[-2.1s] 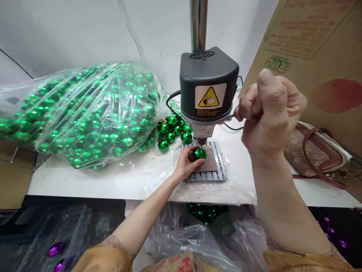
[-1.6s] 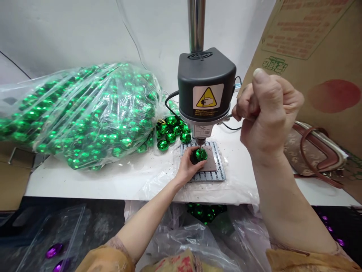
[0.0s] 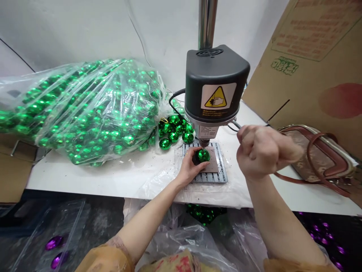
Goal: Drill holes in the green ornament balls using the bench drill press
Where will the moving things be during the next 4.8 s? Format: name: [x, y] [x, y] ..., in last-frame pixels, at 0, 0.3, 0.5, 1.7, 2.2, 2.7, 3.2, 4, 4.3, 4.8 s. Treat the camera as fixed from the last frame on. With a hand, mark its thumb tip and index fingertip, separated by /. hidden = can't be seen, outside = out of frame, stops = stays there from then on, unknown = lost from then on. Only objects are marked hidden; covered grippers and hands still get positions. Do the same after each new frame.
drill press feed lever: [238, 125] [239, 118] [238, 119] [240, 118] [240, 118] [239, 121] [238, 125] [239, 120] [238, 116] [238, 116]
green ornament ball: [203, 156] [205, 185] [205, 219] hidden hidden hidden hidden hidden hidden hidden
green ornament ball: [188, 138] [188, 138] [188, 138] [198, 154] [201, 155] [203, 156] [203, 156] [203, 156] [211, 210] hidden
left hand: [209, 161]/[202, 149] [217, 192]/[205, 177] [216, 229]/[210, 204] [201, 156]/[196, 146] [206, 160]/[200, 148] [208, 162]/[202, 149] [208, 162]/[200, 149] [208, 161]/[200, 150] [222, 223]/[216, 200] [168, 148]/[168, 140]
right hand: [251, 133]/[259, 156] [268, 75]/[269, 116] [269, 79]/[270, 120] [275, 77]/[269, 116] [275, 77]/[271, 117] [266, 103]/[264, 139] [256, 130]/[263, 154] [261, 108]/[262, 140] [267, 70]/[271, 111] [268, 74]/[272, 113]

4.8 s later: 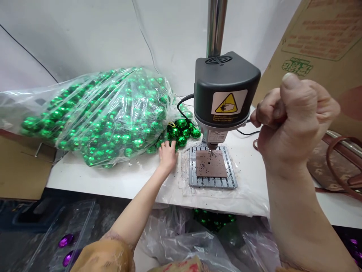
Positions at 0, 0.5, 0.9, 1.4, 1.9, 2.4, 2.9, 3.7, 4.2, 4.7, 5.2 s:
drill press feed lever: [249, 120] [251, 120] [252, 121] [252, 121] [250, 125] [248, 129] [247, 132] [250, 121] stops
green ornament ball: [169, 146] [201, 156] [208, 156] [213, 159] [213, 160] [212, 160] [213, 160] hidden hidden hidden hidden
green ornament ball: [181, 141] [181, 141] [181, 141] [181, 141] [181, 141] [181, 141] [181, 141] [181, 142] [196, 151] [206, 158] [212, 160]
left hand: [175, 151]/[176, 143] [197, 155]/[197, 145] [206, 159]/[201, 147] [214, 164]/[207, 152] [215, 166]/[208, 153] [215, 166]/[208, 153] [215, 166]/[208, 153] [188, 149]/[187, 143] [198, 156]/[194, 143] [210, 164]/[206, 151] [216, 167]/[210, 153]
right hand: [280, 79]/[286, 117] [289, 76]/[287, 115] [290, 76]/[287, 114] [293, 73]/[287, 116] [281, 113]/[278, 146] [266, 137]/[275, 161] [257, 150]/[270, 168] [285, 84]/[281, 121] [289, 83]/[283, 121] [289, 82]/[284, 122] [293, 85]/[282, 123]

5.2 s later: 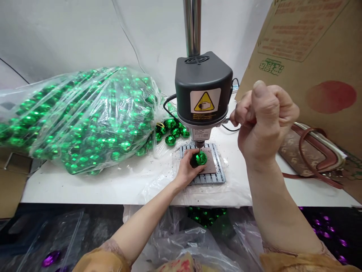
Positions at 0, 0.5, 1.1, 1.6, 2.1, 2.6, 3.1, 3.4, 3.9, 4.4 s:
drill press feed lever: [228, 119] [228, 123] [228, 128] [228, 117] [228, 117] [228, 117] [228, 118] [228, 117] [228, 124] [227, 126]
green ornament ball: [200, 159] [200, 158] [200, 158] [205, 191] hidden hidden hidden hidden hidden hidden
green ornament ball: [170, 141] [170, 141] [170, 141] [170, 141] [169, 140] [193, 152] [197, 156] stops
left hand: [205, 165]/[200, 152] [205, 164]/[199, 151] [205, 166]/[199, 151] [218, 205]/[206, 179] [175, 145]/[174, 136] [197, 152]/[190, 148] [203, 162]/[197, 150] [206, 163]/[199, 151] stops
right hand: [258, 85]/[255, 120] [251, 115]/[255, 143] [238, 144]/[250, 160] [246, 70]/[252, 106] [249, 71]/[255, 107] [249, 72]/[256, 107] [252, 71]/[257, 108] [253, 73]/[256, 108] [247, 123]/[254, 148] [241, 137]/[253, 156]

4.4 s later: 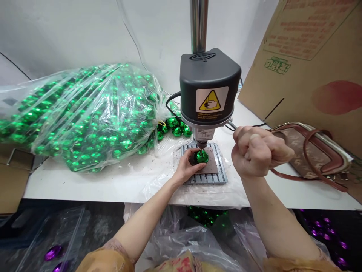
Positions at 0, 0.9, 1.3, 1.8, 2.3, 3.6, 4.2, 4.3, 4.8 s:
drill press feed lever: [232, 126] [235, 120] [233, 117] [232, 117] [232, 118] [233, 116] [232, 124] stops
green ornament ball: [201, 157] [199, 164] [197, 199] [197, 199] hidden hidden hidden hidden hidden
green ornament ball: [177, 131] [177, 131] [177, 131] [177, 136] [191, 152] [201, 156] stops
left hand: [208, 163]/[200, 151] [209, 167]/[198, 155] [182, 143]/[182, 142] [184, 138]/[177, 133] [199, 160]/[194, 146] [207, 161]/[201, 150] stops
right hand: [247, 138]/[258, 157] [257, 78]/[259, 115] [258, 80]/[260, 117] [260, 81]/[262, 117] [263, 78]/[263, 116] [263, 69]/[266, 107] [255, 121]/[261, 150] [254, 124]/[261, 151] [244, 141]/[258, 158]

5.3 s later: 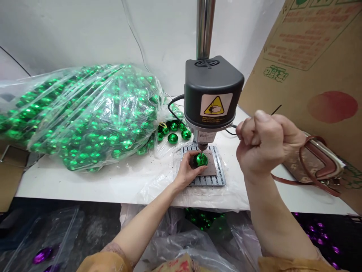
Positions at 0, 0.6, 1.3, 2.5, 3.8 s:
drill press feed lever: [235, 126] [234, 126] [236, 126] [236, 118] [233, 132]
green ornament ball: [201, 160] [202, 218] hidden hidden hidden
green ornament ball: [173, 139] [173, 138] [197, 154] [202, 158] [202, 159]
left hand: [207, 166]/[199, 154] [180, 141]/[179, 134] [198, 154]/[197, 148] [206, 165]/[201, 152] [206, 165]/[200, 153]
right hand: [255, 116]/[261, 145] [261, 111]/[261, 143] [263, 111]/[261, 140] [259, 70]/[262, 107] [244, 150]/[251, 165]

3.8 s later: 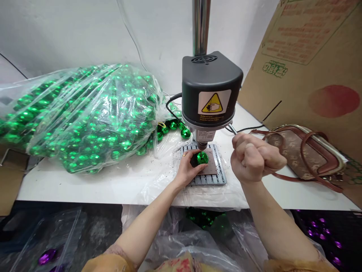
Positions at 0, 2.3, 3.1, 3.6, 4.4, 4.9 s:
drill press feed lever: [233, 130] [236, 122] [235, 126] [233, 129] [235, 125] [238, 123]
green ornament ball: [186, 133] [199, 155] [201, 158] [202, 158] [195, 154] [296, 187]
left hand: [206, 163]/[200, 152] [199, 155]/[196, 149] [204, 163]/[199, 152] [204, 163]/[199, 152] [197, 173]/[182, 159] unknown
right hand: [244, 148]/[252, 164] [268, 94]/[260, 128] [258, 124]/[261, 150] [247, 141]/[258, 160] [259, 113]/[263, 146] [257, 111]/[254, 141]

